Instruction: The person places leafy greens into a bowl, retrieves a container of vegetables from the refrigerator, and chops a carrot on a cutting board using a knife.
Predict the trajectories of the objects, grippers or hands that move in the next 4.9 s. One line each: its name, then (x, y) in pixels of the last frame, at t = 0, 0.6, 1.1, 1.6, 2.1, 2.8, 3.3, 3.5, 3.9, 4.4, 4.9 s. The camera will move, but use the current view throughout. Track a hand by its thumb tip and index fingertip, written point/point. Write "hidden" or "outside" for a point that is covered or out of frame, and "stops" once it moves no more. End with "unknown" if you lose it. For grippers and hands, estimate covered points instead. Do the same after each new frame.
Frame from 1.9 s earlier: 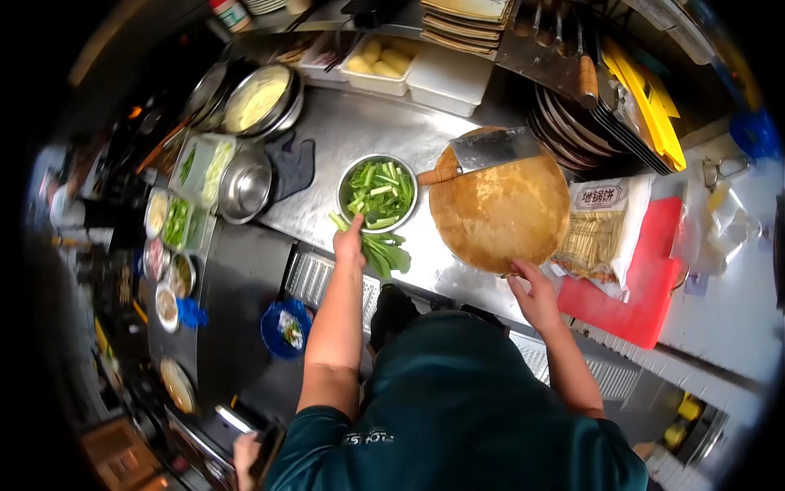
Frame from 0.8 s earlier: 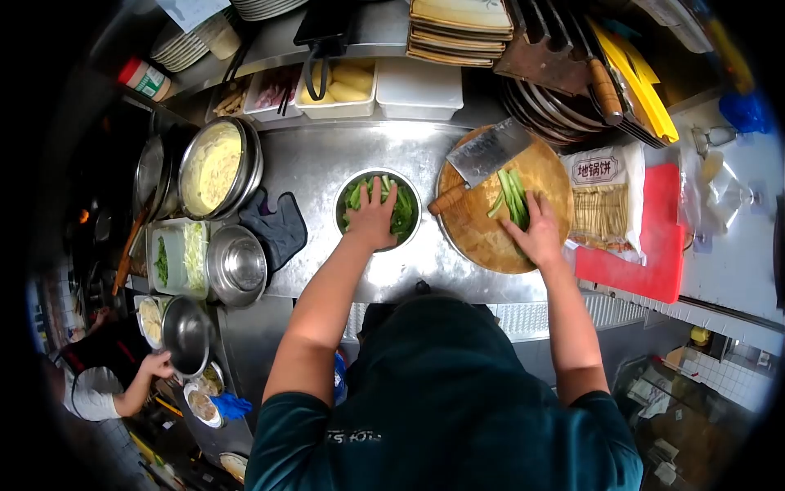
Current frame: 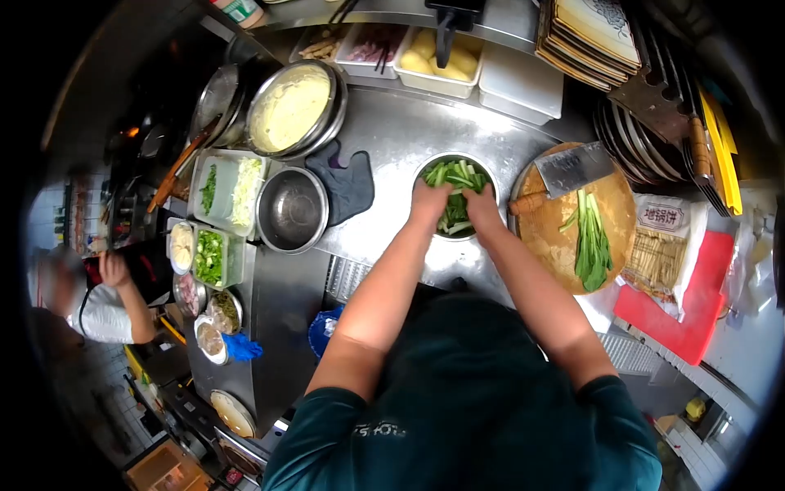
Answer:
pile of chopped greens: (455, 188) (453, 198) (453, 204) (449, 195) (449, 205) (451, 204) (450, 205) (442, 205) (449, 204) (443, 207) (447, 200)
small leaf scrap: hidden hidden hidden hidden hidden hidden (426, 191) (398, 191) (333, 266) hidden hidden
left hand: (449, 185)/(436, 180) (458, 192)/(446, 172) (439, 224)/(438, 171) (451, 216)/(440, 178) (430, 211)/(428, 185) (424, 208)/(428, 194) (425, 200)/(425, 196) (400, 201)/(404, 202) (336, 272)/(340, 270) (317, 357)/(315, 356) (413, 231)/(416, 210)
right hand: (465, 189)/(476, 182) (467, 182)/(466, 172) (473, 216)/(470, 191) (462, 209)/(463, 175) (473, 210)/(470, 189) (485, 204)/(478, 189) (483, 217)/(481, 201) (455, 220)/(459, 187) (435, 231)/(431, 194) (456, 212)/(442, 199) (447, 261)/(433, 246)

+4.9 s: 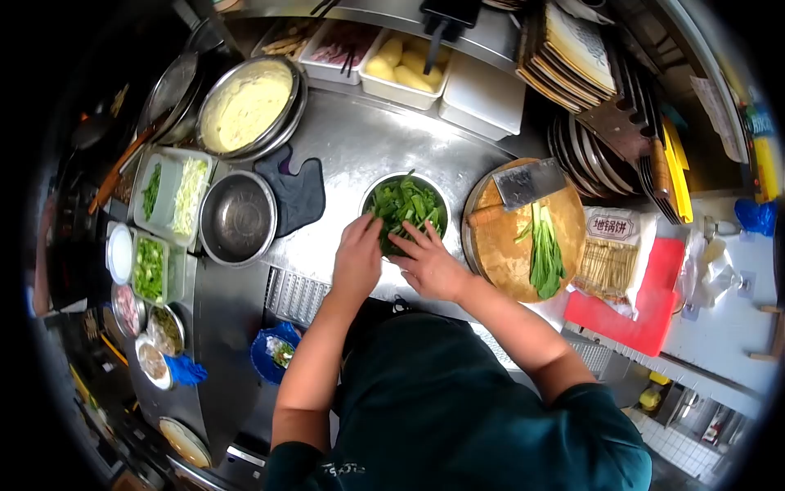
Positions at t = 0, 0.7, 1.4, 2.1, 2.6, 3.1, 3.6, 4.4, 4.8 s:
bunch of long leafy greens: (545, 252) (545, 252) (549, 236) (554, 245) (552, 244) (552, 244) (545, 236) stops
cleaver with wooden handle: (522, 187) (522, 187) (530, 184) (508, 212) (527, 215) (530, 225) (530, 209) (563, 250) (554, 250)
left hand: (375, 243)/(379, 221) (375, 230)/(368, 198) (496, 230)/(508, 210) (478, 267)/(478, 240) (494, 262)/(508, 236) (503, 251)/(525, 221) (490, 269)/(518, 235) (515, 298)/(552, 270) (511, 291)/(542, 265)
right hand: (409, 274)/(394, 259) (458, 265)/(448, 247) (541, 256)/(557, 238) (534, 243)/(568, 226) (542, 250)/(558, 228) (545, 254)/(553, 241) (531, 244)/(547, 224) (545, 275)/(572, 252) (541, 264)/(566, 243)

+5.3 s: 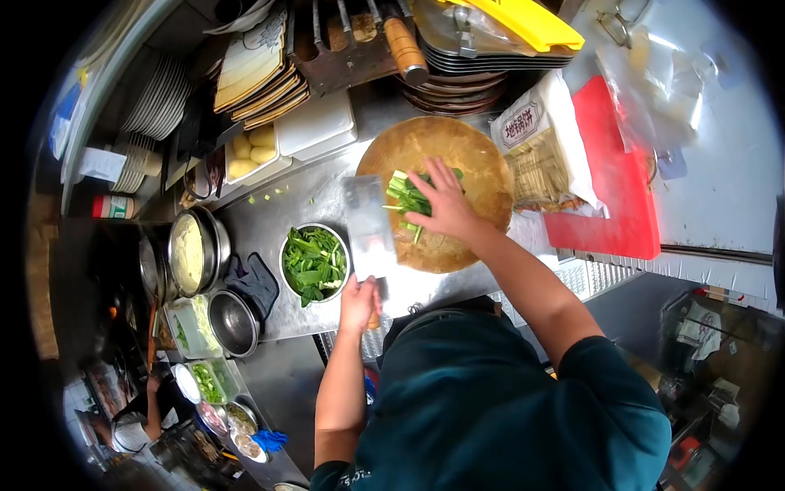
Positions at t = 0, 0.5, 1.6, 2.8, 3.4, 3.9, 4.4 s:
bunch of long leafy greens: (415, 196) (383, 195) hidden hidden hidden hidden hidden
steel bowl for greens: (315, 261) (315, 261) (315, 261) (278, 456) (288, 478) (281, 476) (279, 471)
pile of chopped greens: (314, 263) (314, 263) (314, 263) (277, 456) (288, 478) (281, 476) (279, 471)
cleaver with wooden handle: (369, 233) (390, 236) (369, 255) stops
left hand: (374, 277)/(374, 280) (395, 272)/(398, 274) (349, 270)/(344, 244) (302, 464)/(300, 464) (304, 483)/(306, 482) (295, 482)/(298, 484) (293, 480)/(295, 481)
right hand: (411, 212)/(413, 172) (376, 216)/(372, 189) (377, 246)/(382, 205) (272, 319)/(255, 304) (255, 458)/(242, 460) (262, 455)/(252, 461) (261, 468)/(264, 467)

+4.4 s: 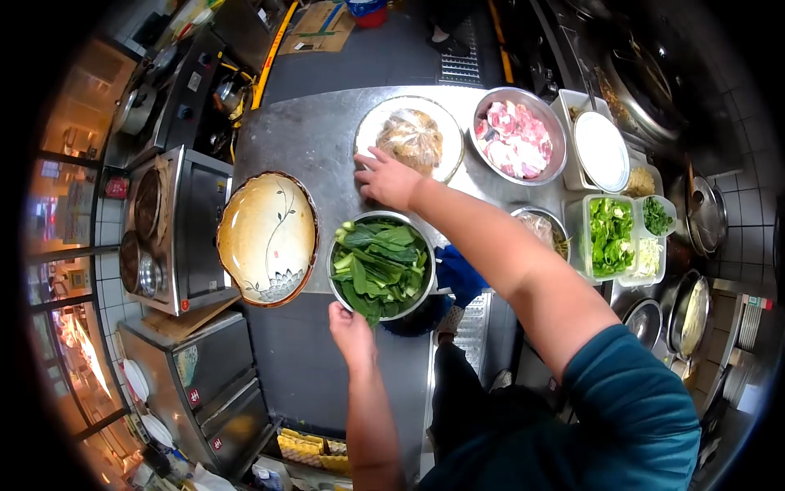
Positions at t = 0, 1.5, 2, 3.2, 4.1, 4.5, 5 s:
steel bowl for greens: (381, 265) hidden hidden (454, 264) stops
pile of chopped greens: (380, 265) hidden hidden (450, 249) stops
empty white plate: hidden hidden hidden (685, 457) (405, 254) (400, 262) (400, 262)
left hand: (360, 299)/(354, 302) (581, 138)/(567, 125) (639, 364)/(646, 351) (613, 406)/(618, 395) (358, 285)/(354, 276) (378, 319)/(387, 326) (612, 362)/(607, 342)
right hand: (374, 194)/(367, 191) (611, 482)/(627, 475) (722, 434)/(721, 435) (686, 478)/(685, 473) (611, 412)/(612, 397) (589, 440)/(590, 430) (583, 481)/(587, 475)

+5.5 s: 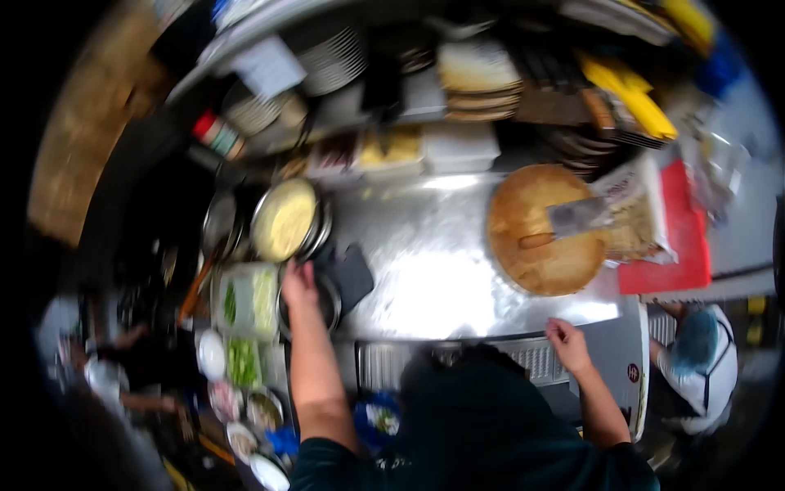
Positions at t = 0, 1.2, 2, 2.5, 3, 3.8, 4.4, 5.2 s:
steel bowl of yellow batter: (285, 220) (538, 143) (573, 50) stops
small stack of ceramic dishes: (457, 17) (457, 17) (457, 17) (457, 17) (457, 17) (455, 17) (393, 28) (398, 33)
left hand: (289, 260)/(294, 257) (424, 183)/(453, 178) (542, 47)/(551, 57) (422, 294)/(424, 285) (356, 359)/(359, 357) (347, 381)/(348, 377) (338, 372)/(343, 369) (305, 336)/(306, 336)
right hand: (549, 333)/(550, 323) (513, 371)/(522, 353) (565, 376)/(574, 362) (539, 348)/(546, 330) (419, 180)/(433, 154) (475, 14)/(471, 15) (402, 2)/outside (314, 133)/(334, 92)

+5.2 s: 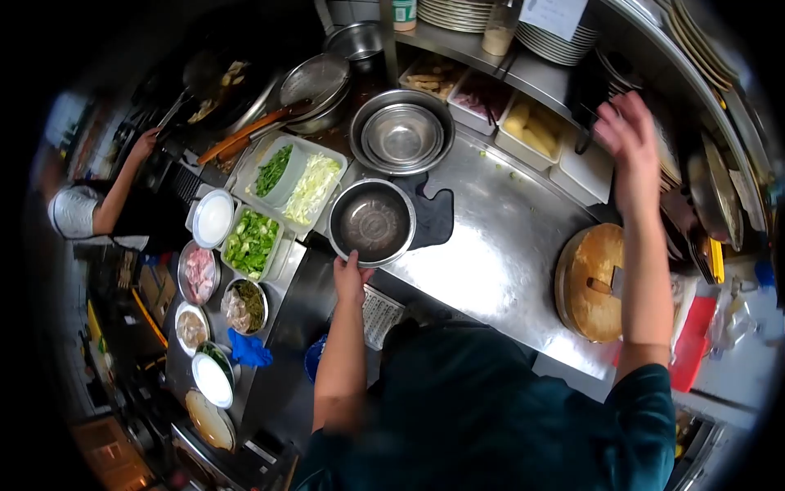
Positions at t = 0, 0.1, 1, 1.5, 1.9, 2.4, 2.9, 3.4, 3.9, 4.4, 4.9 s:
dark empty steel bowl: (370, 222) (371, 220) (486, 263) (484, 264) (483, 266) (481, 266) (491, 269) (502, 266) stops
small shiny steel bowl: (401, 136) (401, 136) (404, 135) (407, 134) (403, 134) (403, 120) (373, 113) (390, 115) (432, 158) (427, 170) (425, 156)
left hand: (355, 254)/(351, 253) (355, 251)/(351, 247) (388, 147)/(376, 143) (394, 141)/(386, 140) (401, 144)/(379, 141) (386, 137)/(388, 137) (359, 135)/(356, 131) (378, 137)/(379, 137) (408, 154)/(411, 144) (405, 169)/(407, 156) (400, 154)/(398, 142)
right hand: (619, 118)/(625, 96) (580, 186)/(591, 150) (507, 287)/(516, 293) (503, 296)/(512, 297) (504, 294)/(512, 297) (507, 290)/(511, 292) (512, 296)/(514, 299) (527, 277)/(545, 271) (491, 176)/(484, 172) (475, 186)/(473, 181) (471, 185)/(478, 189)

